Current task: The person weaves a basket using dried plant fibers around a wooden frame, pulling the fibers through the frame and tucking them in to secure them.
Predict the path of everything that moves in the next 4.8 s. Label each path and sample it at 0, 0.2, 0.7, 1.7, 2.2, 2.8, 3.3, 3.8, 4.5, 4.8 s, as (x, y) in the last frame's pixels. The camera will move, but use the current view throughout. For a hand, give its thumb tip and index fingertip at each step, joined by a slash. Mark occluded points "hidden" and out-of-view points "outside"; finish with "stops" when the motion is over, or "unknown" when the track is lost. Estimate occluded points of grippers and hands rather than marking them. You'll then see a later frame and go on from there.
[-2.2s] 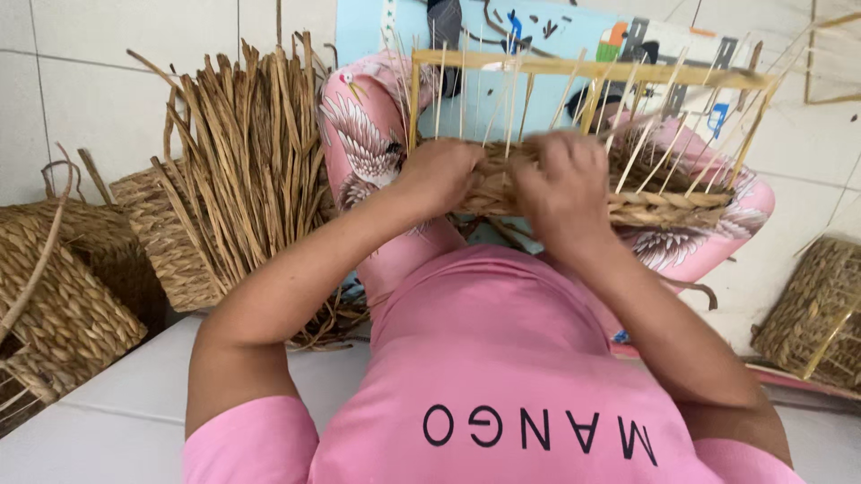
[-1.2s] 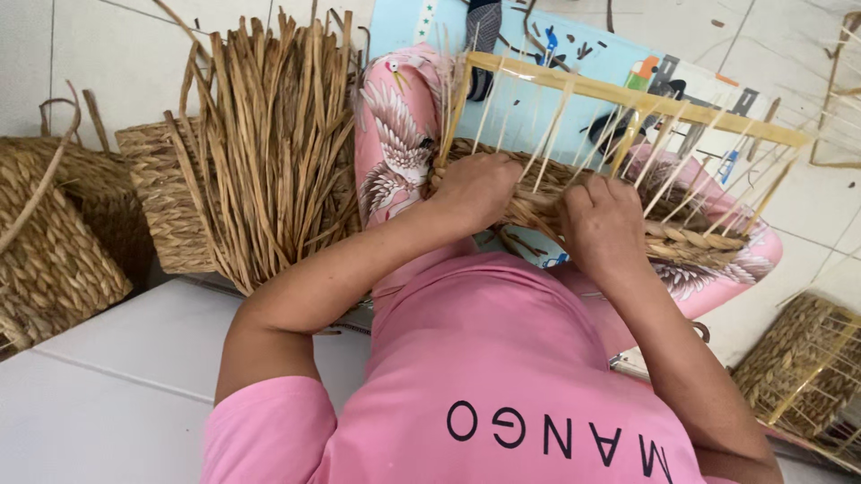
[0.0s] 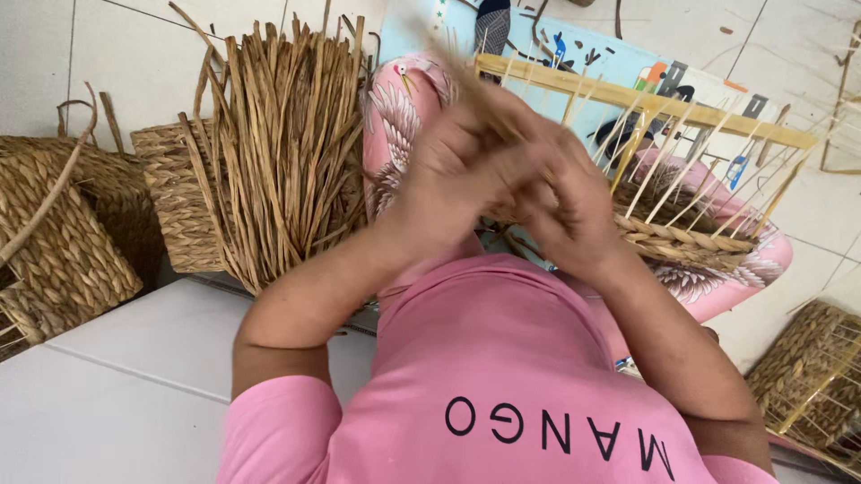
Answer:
partly woven basket frame: (630, 164) (630, 164) (630, 164) (640, 171) (636, 167) (633, 167) (630, 167) (633, 166) (626, 164) (610, 162)
dried fiber strand: (484, 105) (514, 131) (678, 228) (688, 232) (684, 219) (718, 149) (689, 239) (592, 284) (643, 182) (647, 242)
left hand: (506, 131)/(509, 125) (431, 85)/(431, 84) (539, 196)/(537, 199) (505, 218)/(509, 214) (528, 183)/(541, 170) (527, 201)/(523, 190) (531, 196)/(530, 190) (543, 194)/(548, 188) (546, 205)/(550, 194) (540, 193)/(548, 189)
right hand: (525, 186)/(533, 143) (630, 192)/(630, 179) (828, 255)/(858, 231) (530, 211)/(534, 190) (536, 249)/(555, 230) (556, 192)/(550, 165) (589, 211)/(596, 196) (571, 243)/(587, 228) (564, 195)/(562, 175) (568, 220)/(543, 217)

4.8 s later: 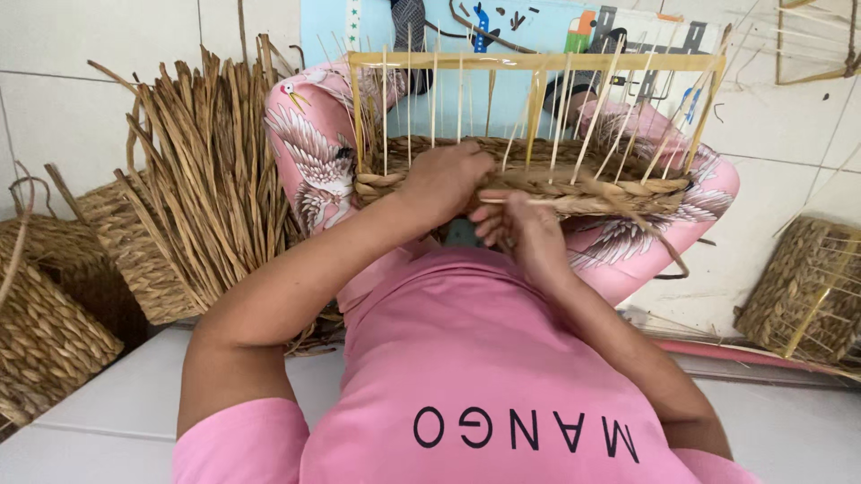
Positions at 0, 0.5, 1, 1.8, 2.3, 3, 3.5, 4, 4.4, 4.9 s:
dried fiber strand: (592, 206) (590, 235) (609, 227) (552, 255) (624, 182) (591, 122) (570, 162) (607, 75) (572, 140) (597, 146)
left hand: (479, 177)/(486, 171) (476, 171)/(468, 158) (489, 173)/(495, 170) (486, 180)/(493, 179) (503, 168)/(509, 156) (522, 173)/(514, 163) (519, 168)/(513, 169) (517, 179)/(512, 182) (516, 169)/(512, 170) (531, 166)/(517, 167)
right hand: (511, 198)/(487, 200) (504, 205)/(520, 200) (535, 174)/(536, 167) (543, 178)/(541, 166) (533, 231)/(549, 209) (515, 229)/(520, 220) (539, 160)/(531, 152) (527, 139)/(539, 116) (587, 213)/(592, 199) (641, 167)/(653, 169)

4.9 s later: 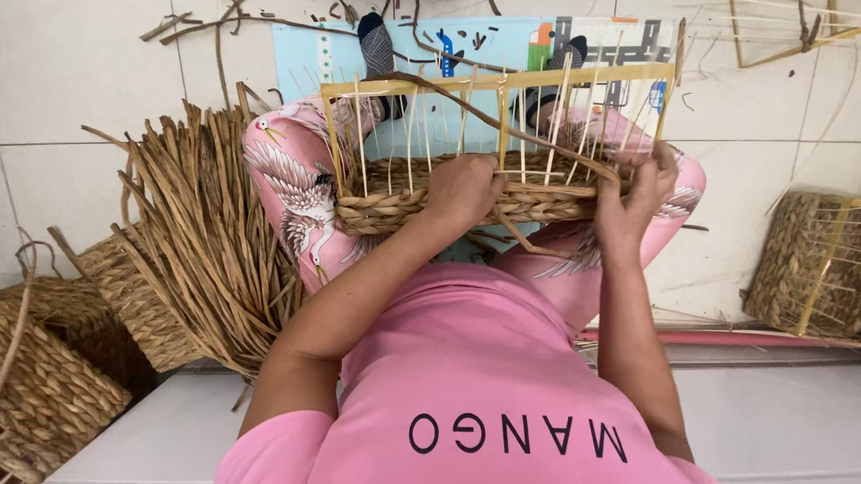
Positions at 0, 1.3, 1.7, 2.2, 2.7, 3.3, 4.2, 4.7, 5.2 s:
partly woven basket frame: (502, 149) (480, 137) (479, 142) (476, 143) (480, 143) (479, 139) (473, 128) (479, 132) (445, 151)
dried fiber strand: (565, 151) (701, 211) (637, 205) (594, 232) (606, 118) (586, 187) (530, 214) (526, 218) (511, 244)
dried fiber strand: hidden hidden hidden hidden hidden hidden (170, 212) (104, 161) (493, 201)
left hand: (503, 177)/(490, 180) (488, 168)/(491, 167) (478, 188)/(496, 174) (491, 185)/(494, 181) (488, 180)/(489, 173) (498, 189)/(492, 185) (201, 237)/(200, 236) (128, 168)/(126, 178) (391, 174)/(384, 164)
right hand: (610, 166)/(621, 168) (711, 211)/(675, 210) (556, 255)/(560, 243) (537, 269)/(537, 223) (512, 177)/(510, 170) (542, 192)/(543, 175) (542, 205)/(557, 195) (533, 219)/(541, 198) (551, 190)/(538, 191)

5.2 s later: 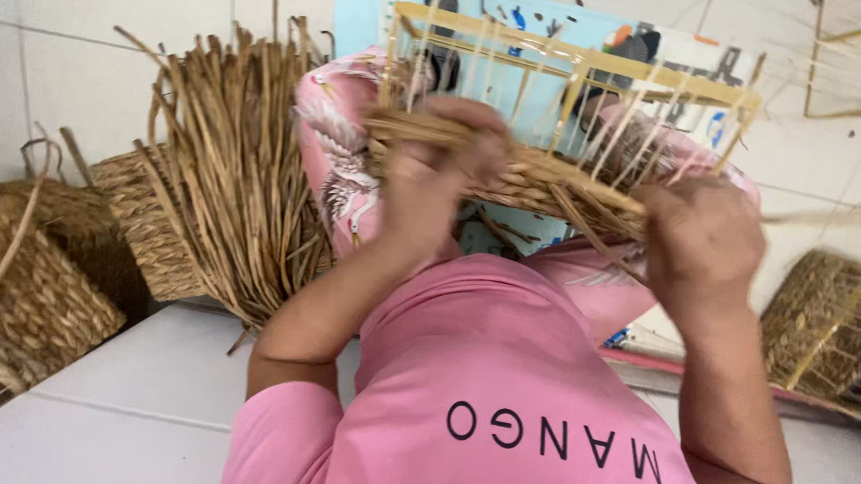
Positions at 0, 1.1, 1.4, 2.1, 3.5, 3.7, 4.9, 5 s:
dried fiber strand: (592, 191) (685, 260) (697, 242) (698, 229) (597, 270) (598, 270) (677, 159) (723, 157)
left hand: (493, 141)/(487, 128) (570, 206)/(572, 197) (557, 184)/(561, 170) (569, 162)/(591, 142) (571, 185)/(573, 192) (578, 185)/(573, 186) (595, 193)/(600, 183) (593, 186)/(595, 180)
right hand: (648, 192)/(639, 190) (589, 220)/(593, 208) (608, 209)/(616, 205) (598, 205)/(607, 192) (637, 206)/(639, 184) (601, 202)/(606, 198) (618, 180)/(609, 180) (637, 183)/(607, 201)

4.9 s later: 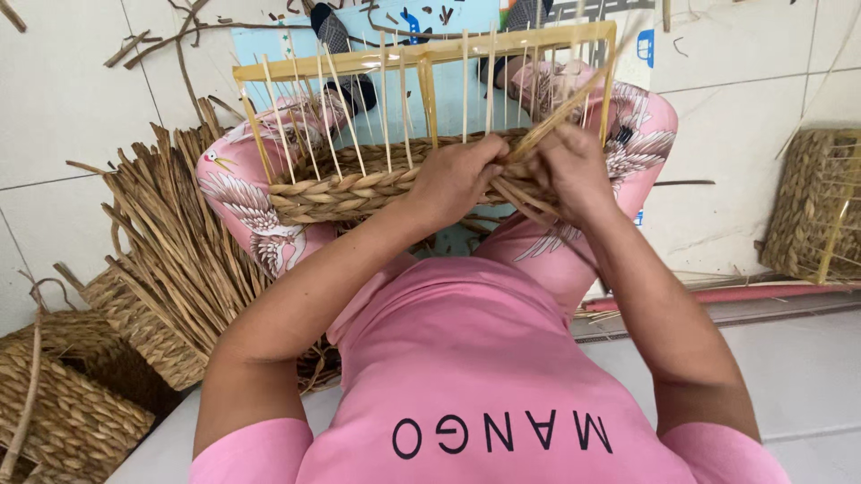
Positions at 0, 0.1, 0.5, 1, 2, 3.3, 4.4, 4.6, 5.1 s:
partly woven basket frame: (433, 126) (434, 126) (431, 122) (431, 125) (423, 125) (405, 127) stops
dried fiber strand: (572, 105) (611, 89) (616, 76) (639, 181) (598, 120) (656, 148) (600, 105) (689, 102) (615, 129)
left hand: (501, 167)/(501, 156) (502, 159)/(502, 152) (507, 164)/(506, 159) (515, 156)/(519, 146) (512, 161)/(507, 159) (520, 164)/(523, 150) (531, 147)/(523, 150) (528, 149)/(517, 148) (545, 168)/(552, 145)
right hand: (531, 142)/(524, 145) (548, 140)/(526, 168) (558, 153)/(556, 121) (571, 176)/(587, 166) (541, 134)/(548, 148) (571, 156)/(577, 154) (573, 159)/(582, 148) (613, 162)/(637, 159) (574, 160)/(593, 157)

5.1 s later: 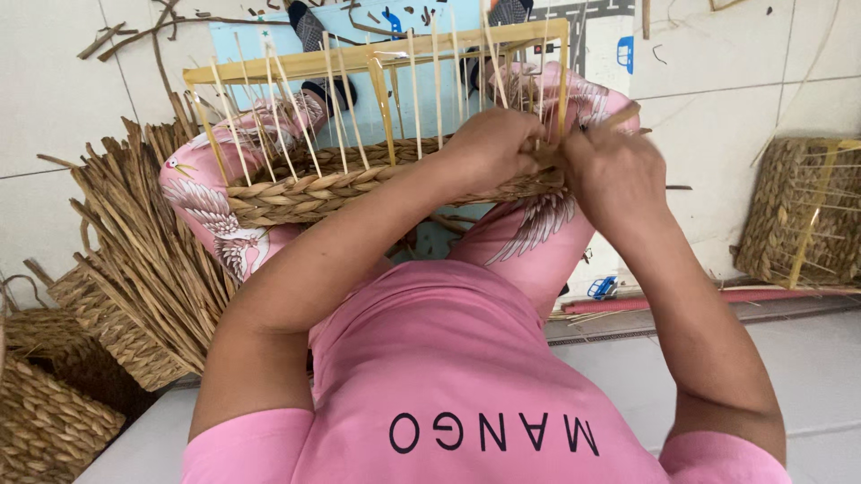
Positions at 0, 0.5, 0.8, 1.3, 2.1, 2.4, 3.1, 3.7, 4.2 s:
dried fiber strand: (599, 132) (595, 105) (584, 121) (609, 146) (564, 219) (578, 134) (556, 53) (584, 77) (723, 150)
left hand: (530, 169)/(538, 146) (537, 151)/(522, 146) (539, 151)/(533, 139) (534, 134)/(533, 128) (541, 145)/(554, 109) (557, 154)/(553, 141) (540, 156)/(538, 149) (544, 144)/(542, 146) (569, 139)/(579, 133)
right hand: (559, 162)/(577, 158) (559, 149)/(567, 147) (568, 153)/(560, 155) (591, 158)/(556, 164) (567, 153)/(582, 142) (573, 143)/(579, 143) (561, 86)/(583, 56) (615, 107)/(625, 99) (849, 162)/(817, 150)

